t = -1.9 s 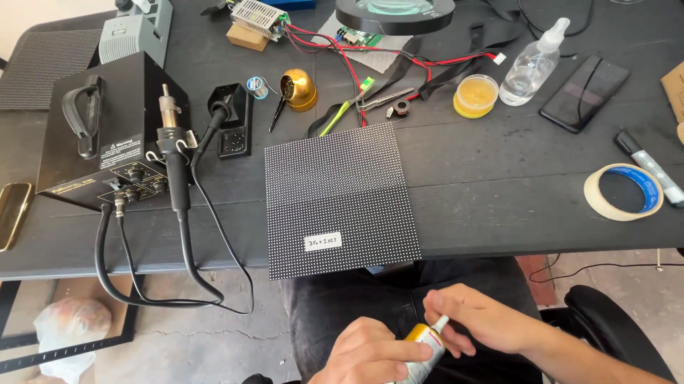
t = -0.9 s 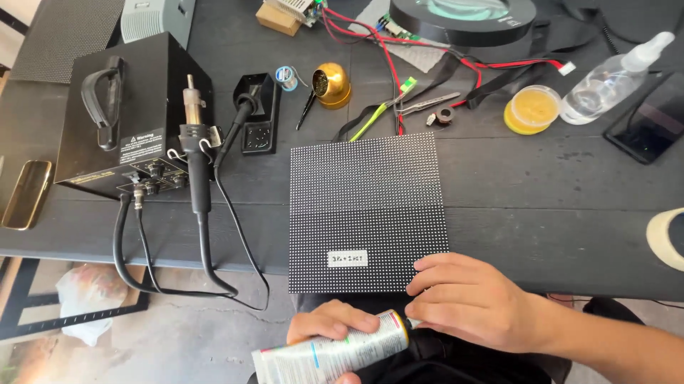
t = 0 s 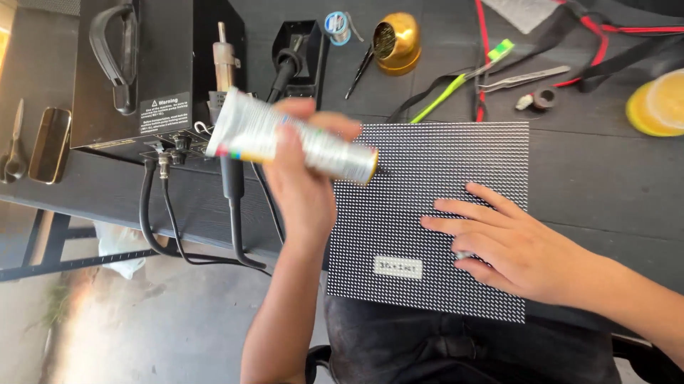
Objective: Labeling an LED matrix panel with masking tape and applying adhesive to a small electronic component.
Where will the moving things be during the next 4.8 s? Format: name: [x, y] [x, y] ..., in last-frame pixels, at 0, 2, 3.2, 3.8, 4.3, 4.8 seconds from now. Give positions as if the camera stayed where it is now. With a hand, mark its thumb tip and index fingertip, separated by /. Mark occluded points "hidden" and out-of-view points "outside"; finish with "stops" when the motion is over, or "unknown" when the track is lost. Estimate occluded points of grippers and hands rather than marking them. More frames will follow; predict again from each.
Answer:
yellow and white glue tube: [294, 141] outside outside outside outside outside
small white tube cap: [463, 255] [615, 227] stops
left hand: [287, 128]/[308, 117] outside/[681, 382] outside outside outside outside
right hand: [458, 263]/[466, 260] outside outside outside outside outside

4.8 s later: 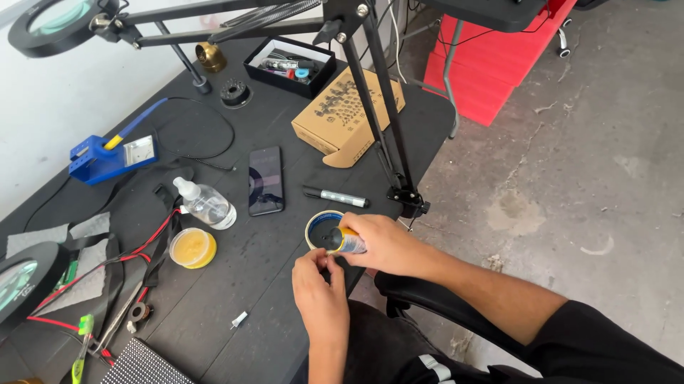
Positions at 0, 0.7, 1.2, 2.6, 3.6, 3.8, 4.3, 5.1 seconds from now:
yellow and white glue tube: [346, 241] [341, 248] [342, 243] [343, 307] [344, 316] [341, 323] [341, 327] [346, 321]
small glue-stained scrap: hidden hidden hidden [305, 326] [291, 337] [299, 338] [303, 347] [302, 345]
left hand: [330, 263]/[324, 255] [323, 274]/[323, 271] [319, 272]/[327, 270] [303, 332]/[301, 326] [287, 338]/[283, 334] [295, 343]/[297, 337] [302, 355]/[299, 349] [295, 349]/[293, 335]
right hand: [342, 257]/[344, 239] [332, 264]/[337, 241] [332, 261]/[335, 238] [342, 326]/[339, 309] [345, 332]/[342, 316] [335, 349]/[338, 329] [333, 358]/[335, 337] [335, 354]/[335, 332]

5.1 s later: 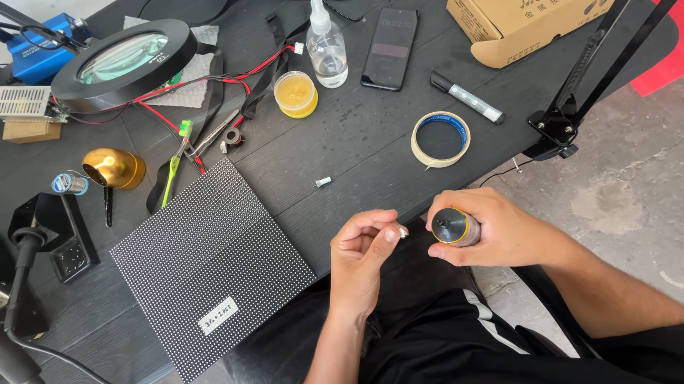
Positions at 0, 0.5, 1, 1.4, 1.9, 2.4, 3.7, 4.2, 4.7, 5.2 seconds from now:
yellow and white glue tube: [455, 227] [449, 237] [442, 241] [442, 242] [439, 247] [442, 253] [474, 228] [524, 192] [593, 158] [558, 146]
small glue-stained scrap: [402, 229] [398, 234] [410, 237] [409, 240] [409, 245] hidden [406, 219] [437, 189] hidden hidden
left hand: [394, 230]/[394, 217] [393, 229]/[393, 219] [402, 237]/[390, 228] [401, 242]/[396, 230] [407, 247]/[396, 232] [404, 252]/[402, 254] [402, 220]/[401, 215] [438, 195]/[430, 186] [481, 126]/[503, 120] [487, 108]/[494, 99]
right hand: [429, 252]/[437, 232] [428, 265]/[432, 239] [426, 268]/[430, 242] [426, 269]/[428, 244] [426, 278]/[430, 258] [433, 284]/[441, 264] [456, 257]/[474, 239] [501, 220]/[505, 204] [554, 171]/[567, 163] [524, 161]/[537, 149]

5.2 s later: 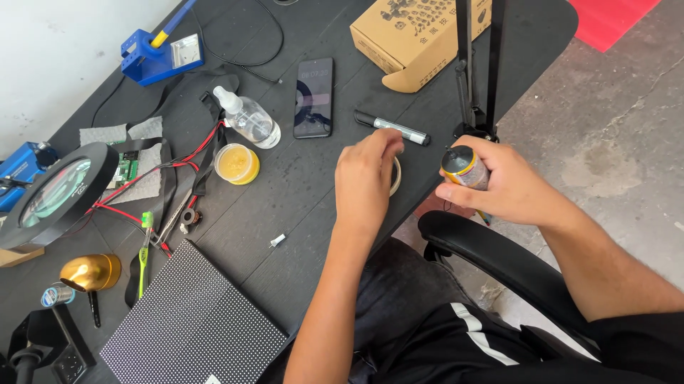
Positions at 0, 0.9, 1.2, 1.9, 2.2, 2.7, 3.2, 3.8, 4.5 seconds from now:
yellow and white glue tube: [465, 171] [440, 173] [418, 191] [396, 189] [392, 191] [396, 188] [396, 188] [403, 164] [394, 218]
masking tape roll: [393, 176] [393, 176] [393, 176] [372, 173] [373, 173] [370, 185] [368, 191] [373, 172] [374, 186]
small glue-stained scrap: hidden [377, 160] [367, 167] [357, 197] [362, 208] hidden hidden hidden [329, 231]
left hand: [395, 146]/[399, 137] [377, 167]/[372, 155] [352, 183]/[359, 166] [367, 209]/[338, 178] [368, 215]/[341, 185] [377, 226]/[375, 203] [375, 227]/[373, 212] [396, 239]/[401, 236] [356, 241]/[292, 213]
right hand: [439, 191]/[448, 176] [421, 198]/[425, 178] [397, 208]/[402, 187] [386, 205]/[388, 181] [383, 204]/[386, 182] [378, 212]/[388, 184] [379, 213]/[388, 191] [385, 194]/[393, 171] [386, 234]/[381, 213]

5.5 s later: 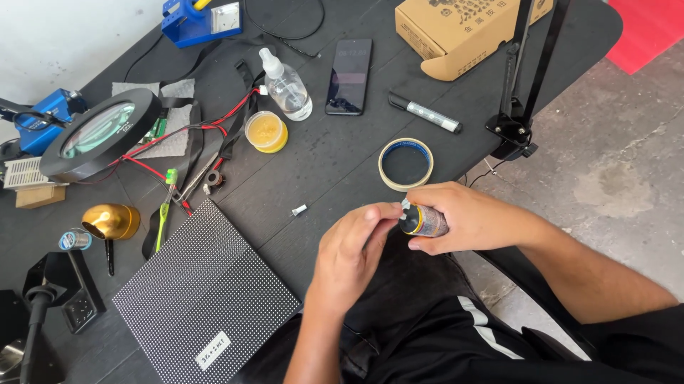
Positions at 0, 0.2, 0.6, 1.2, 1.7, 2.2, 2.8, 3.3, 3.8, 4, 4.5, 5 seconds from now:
yellow and white glue tube: [424, 221] [425, 231] [414, 230] [416, 259] [419, 269] [415, 273] [408, 277] [396, 259] [406, 261] [407, 262] [407, 269] [421, 265]
small glue-stained scrap: [406, 204] [405, 223] [379, 231] [365, 263] [353, 253] [376, 257] [364, 275] [348, 275] [329, 262] [353, 263] [373, 279] [389, 281]
torn piece of masking tape: hidden hidden [383, 234] [379, 264] [365, 258] [381, 272] [377, 276] [361, 261] [342, 269] [362, 274] [374, 281] [389, 283]
left hand: [392, 224]/[380, 203] [389, 233]/[387, 208] [373, 238]/[323, 192] [372, 268]/[310, 215] [358, 267]/[289, 232] [372, 286]/[324, 229] [376, 278]/[327, 221] [361, 268]/[302, 228] [338, 279]/[302, 255] [357, 284]/[333, 267] [371, 293]/[360, 287] [384, 288]/[379, 281]
right hand: [420, 242]/[408, 221] [420, 257]/[410, 235] [416, 242]/[407, 218] [417, 292]/[408, 279] [418, 304]/[404, 290] [415, 309]/[401, 295] [407, 309]/[398, 304] [389, 277]/[382, 247] [382, 287]/[381, 274] [378, 288]/[376, 272] [380, 288]/[378, 277] [392, 288]/[395, 280]

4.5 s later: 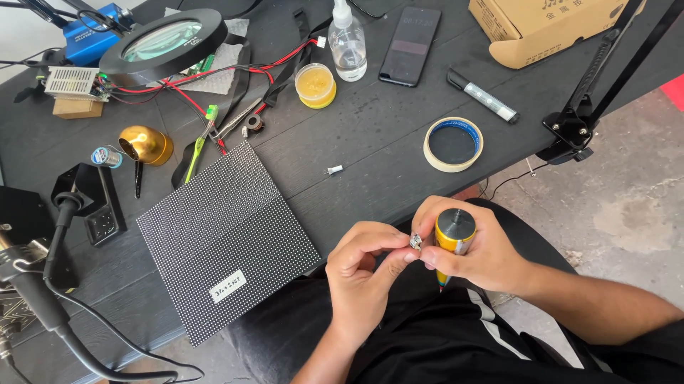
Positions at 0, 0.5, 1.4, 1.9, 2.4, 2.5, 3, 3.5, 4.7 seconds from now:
yellow and white glue tube: [453, 237] [470, 235] [540, 202] outside outside outside outside outside outside
small glue-stained scrap: [416, 241] [432, 246] [500, 221] [611, 104] outside outside outside outside outside
torn piece of masking tape: [416, 243] [432, 247] hidden hidden outside outside outside outside outside
left hand: [414, 252]/[405, 243] [429, 249]/[426, 241] [531, 231]/[507, 208] [492, 232]/[490, 229] [462, 257]/[469, 261] [460, 259]/[466, 263] [443, 263]/[451, 266] [423, 268]/[442, 267] [435, 268]/[452, 272]
right hand: [421, 251]/[421, 240] [434, 253]/[440, 245] [505, 220]/[511, 206] outside outside outside outside outside outside

